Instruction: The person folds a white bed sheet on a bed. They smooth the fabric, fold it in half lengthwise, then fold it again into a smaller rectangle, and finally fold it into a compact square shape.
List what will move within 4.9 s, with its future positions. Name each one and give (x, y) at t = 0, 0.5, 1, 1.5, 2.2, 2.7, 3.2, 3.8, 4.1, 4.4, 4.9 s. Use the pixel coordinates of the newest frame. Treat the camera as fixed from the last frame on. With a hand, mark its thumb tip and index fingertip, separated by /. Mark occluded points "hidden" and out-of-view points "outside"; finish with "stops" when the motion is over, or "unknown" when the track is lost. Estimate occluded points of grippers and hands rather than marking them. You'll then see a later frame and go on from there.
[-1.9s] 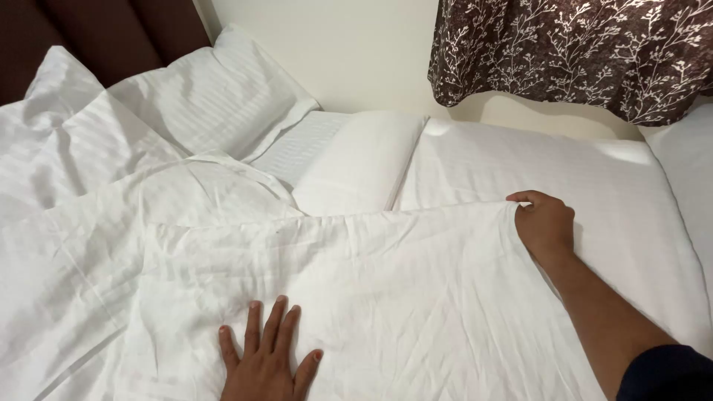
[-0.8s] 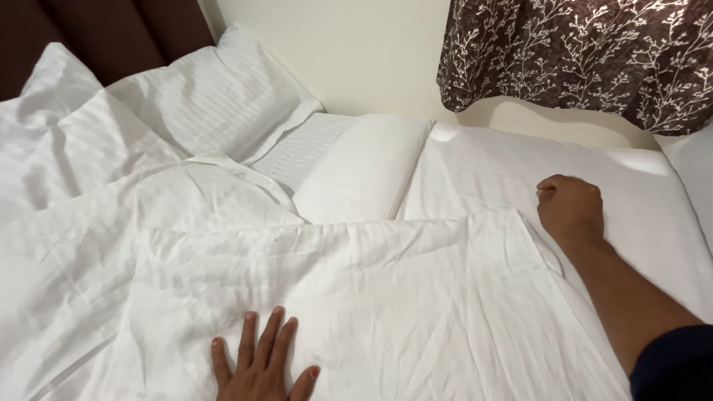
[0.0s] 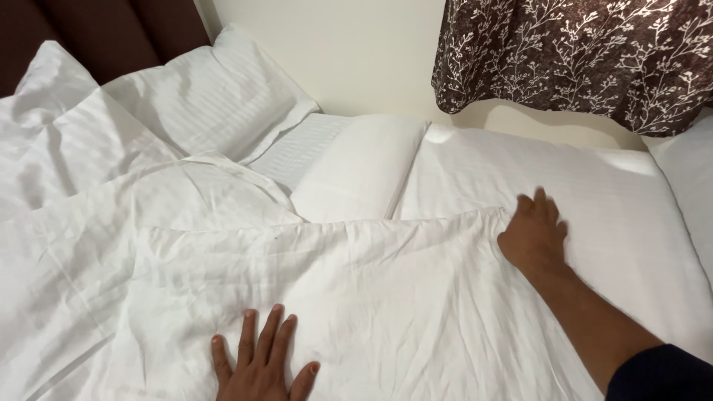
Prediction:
white bed sheet: (351, 323) (353, 325) (353, 325) (356, 321) (358, 309) (351, 313) (347, 321) (344, 333) (351, 339) (354, 335) (347, 328)
left hand: (311, 357)/(286, 313) (313, 358)/(288, 313) (316, 347)/(291, 302) (381, 306)/(366, 264) (347, 266)/(343, 228) (234, 286)/(205, 246) (324, 306)/(302, 273) (261, 368)/(234, 333) (324, 356)/(294, 314) outside/(314, 352) (160, 391)/(125, 370)
right hand: (508, 229)/(526, 196) (473, 236)/(486, 212) (489, 237)/(519, 213) (412, 276)/(416, 245) (354, 261)/(357, 233) (473, 241)/(482, 217) (363, 295)/(368, 259) (551, 318)/(580, 286) (422, 342)/(435, 290) (404, 393)/(413, 331) (505, 301)/(539, 277)

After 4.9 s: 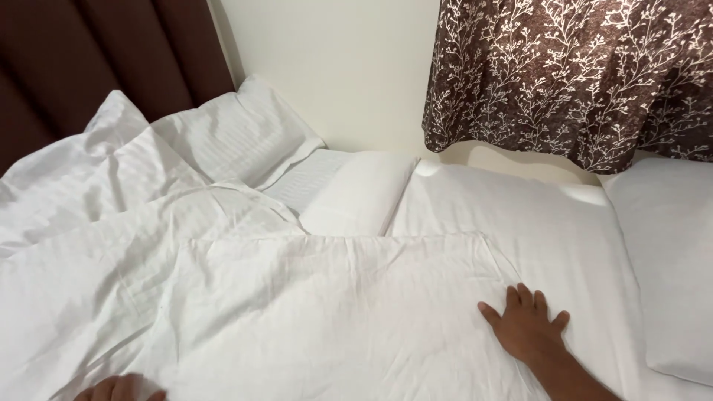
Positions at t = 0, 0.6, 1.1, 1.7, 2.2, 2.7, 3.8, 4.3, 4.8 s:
white bed sheet: (343, 330) (343, 308) (336, 285) (342, 285) (341, 293) (350, 305) (344, 305) (349, 305) (337, 314)
left hand: (171, 385)/(142, 364) (183, 272)/(195, 241) (200, 222)/(196, 221) (342, 283)/(327, 253) (221, 345)/(189, 326) unknown
right hand: (482, 306)/(512, 287) (486, 254)/(472, 228) (474, 215)/(480, 209) (370, 287)/(369, 256) (479, 290)/(494, 268) (347, 358)/(358, 322) (402, 311)/(413, 278) (493, 302)/(512, 280) (420, 289)/(439, 266)

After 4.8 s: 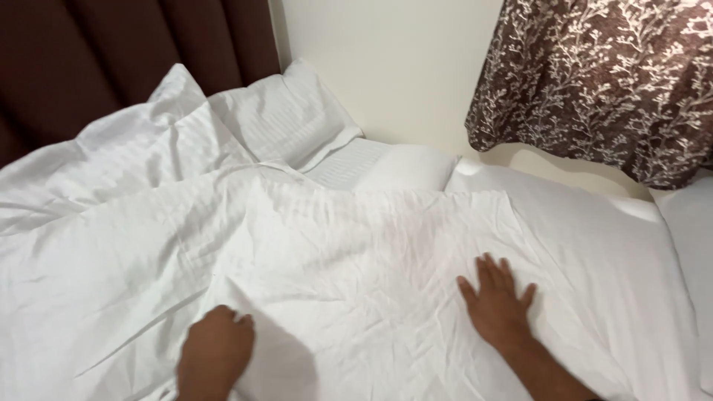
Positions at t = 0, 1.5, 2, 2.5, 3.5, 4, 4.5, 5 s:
white bed sheet: (384, 295) (401, 268) (428, 270) (434, 282) (439, 270) (437, 244) (428, 260) (437, 280)
right hand: (464, 282)/(483, 262) (352, 197)/(354, 161) (413, 224)/(417, 191) (415, 246)/(420, 210) (362, 225)/(367, 213) (356, 197)/(355, 189) (351, 219)/(349, 212) (379, 239)/(393, 219)

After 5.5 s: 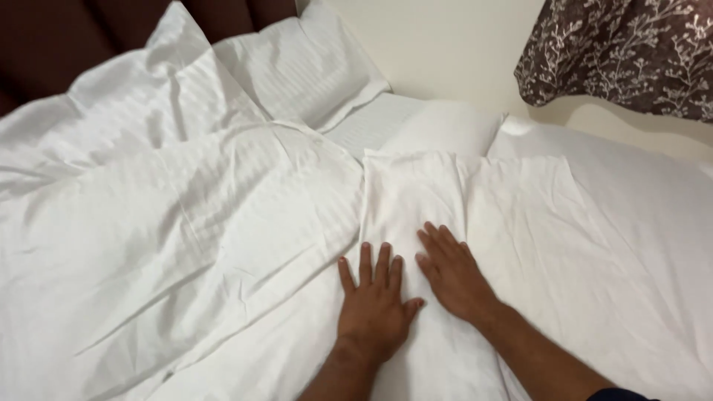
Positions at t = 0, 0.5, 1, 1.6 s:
white bed sheet: (485, 262) (505, 278) (506, 282) (491, 288)
left hand: (425, 298)/(401, 255) (445, 391)/(413, 326) (463, 388)/(423, 318) outside/(484, 358)
right hand: (420, 257)/(423, 229) (464, 272)/(480, 244) (452, 351)/(449, 302) (526, 289)/(538, 252)

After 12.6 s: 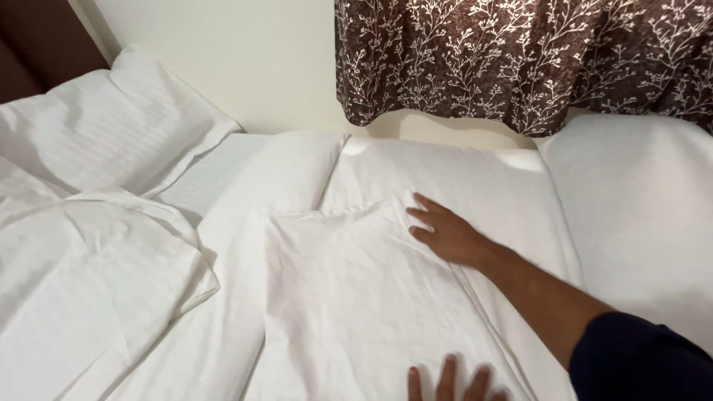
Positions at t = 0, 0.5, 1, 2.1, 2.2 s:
white bed sheet: (368, 306) (365, 316) (371, 317) (375, 291) (380, 287)
right hand: (414, 230)/(409, 207) (403, 298)/(402, 264) (382, 283)/(398, 247) (261, 280)/(263, 241) (273, 257)/(282, 224)

